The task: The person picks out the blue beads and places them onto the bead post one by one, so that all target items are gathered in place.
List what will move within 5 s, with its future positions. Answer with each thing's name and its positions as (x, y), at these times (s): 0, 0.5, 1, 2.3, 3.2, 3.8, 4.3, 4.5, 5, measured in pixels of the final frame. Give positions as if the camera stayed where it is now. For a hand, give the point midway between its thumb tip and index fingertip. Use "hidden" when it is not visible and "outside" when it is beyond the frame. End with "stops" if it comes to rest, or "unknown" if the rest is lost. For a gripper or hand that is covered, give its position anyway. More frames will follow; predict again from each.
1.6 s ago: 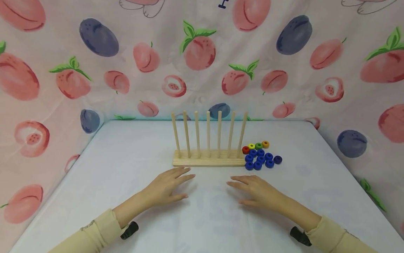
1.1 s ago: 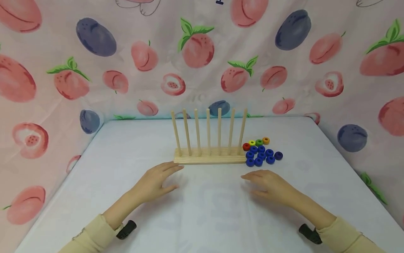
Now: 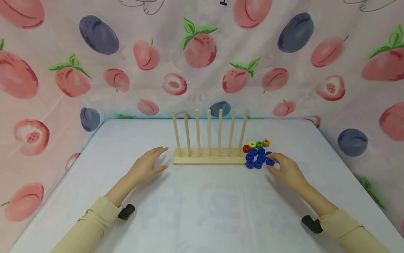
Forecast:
blue bead: (270, 162) (270, 162) (270, 162) (271, 162) (271, 162) (269, 160) (262, 158) (258, 157) (248, 156)
left hand: (169, 157) (173, 157) (178, 154) stops
right hand: (268, 161) (272, 162) (275, 164) (272, 163) (272, 163) (270, 160) (262, 158) (259, 158) (250, 155)

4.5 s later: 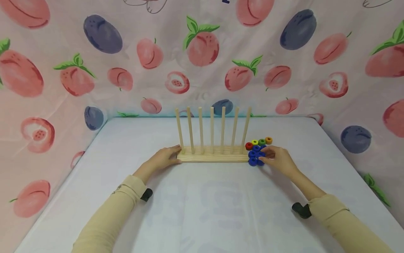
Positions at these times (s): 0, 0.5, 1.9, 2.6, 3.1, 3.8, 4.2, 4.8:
blue bead: (261, 155) (251, 153) (221, 144) (201, 135) (193, 130) (187, 119) (186, 112) (189, 105)
right hand: (262, 155) (253, 152) (221, 145) (202, 135) (194, 131) (188, 118) (187, 111) (191, 104)

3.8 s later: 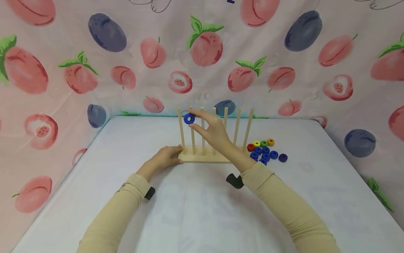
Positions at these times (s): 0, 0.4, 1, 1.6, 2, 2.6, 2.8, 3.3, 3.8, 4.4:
blue bead: (189, 119) (188, 112) (192, 105) (190, 103) (190, 104) (194, 152) stops
right hand: (191, 118) (189, 111) (193, 104) (191, 104) (190, 105) (192, 105) (191, 105) (193, 105) (199, 105) (208, 110)

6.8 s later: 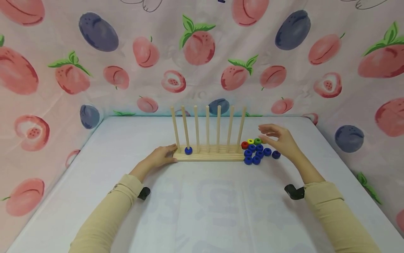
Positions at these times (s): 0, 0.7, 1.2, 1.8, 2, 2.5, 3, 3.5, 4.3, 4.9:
blue bead: (267, 152) (267, 152) (267, 152) (267, 152) (266, 151) (267, 151) (268, 150) (267, 146) (256, 146) (246, 148)
right hand: (260, 132) (263, 141) (266, 146) (266, 150) (266, 151) (267, 152) (267, 149) (266, 146) (255, 146) (245, 149)

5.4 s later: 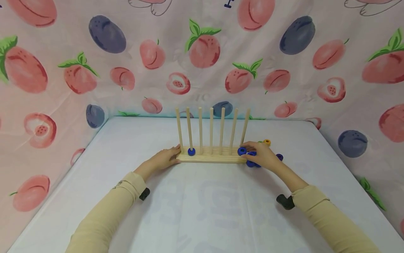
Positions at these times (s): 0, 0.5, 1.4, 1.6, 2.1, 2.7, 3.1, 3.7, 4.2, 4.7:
blue bead: (242, 151) (236, 150) (218, 150) (214, 148) (208, 145) (202, 139) (197, 133) (192, 127) (191, 118) (189, 111)
right hand: (242, 151) (236, 150) (218, 151) (214, 148) (208, 145) (202, 139) (198, 134) (192, 128) (191, 119) (189, 111)

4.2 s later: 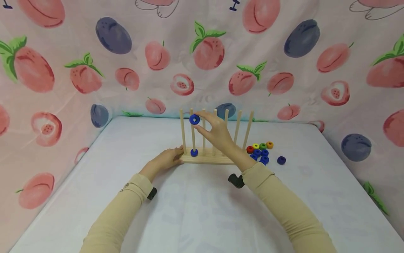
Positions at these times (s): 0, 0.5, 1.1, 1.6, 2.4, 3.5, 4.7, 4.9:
blue bead: (194, 119) (193, 112) (191, 107) (190, 106) (195, 149) stops
right hand: (195, 120) (193, 112) (191, 106) (191, 106) (191, 107) (192, 110) (205, 120) (209, 123)

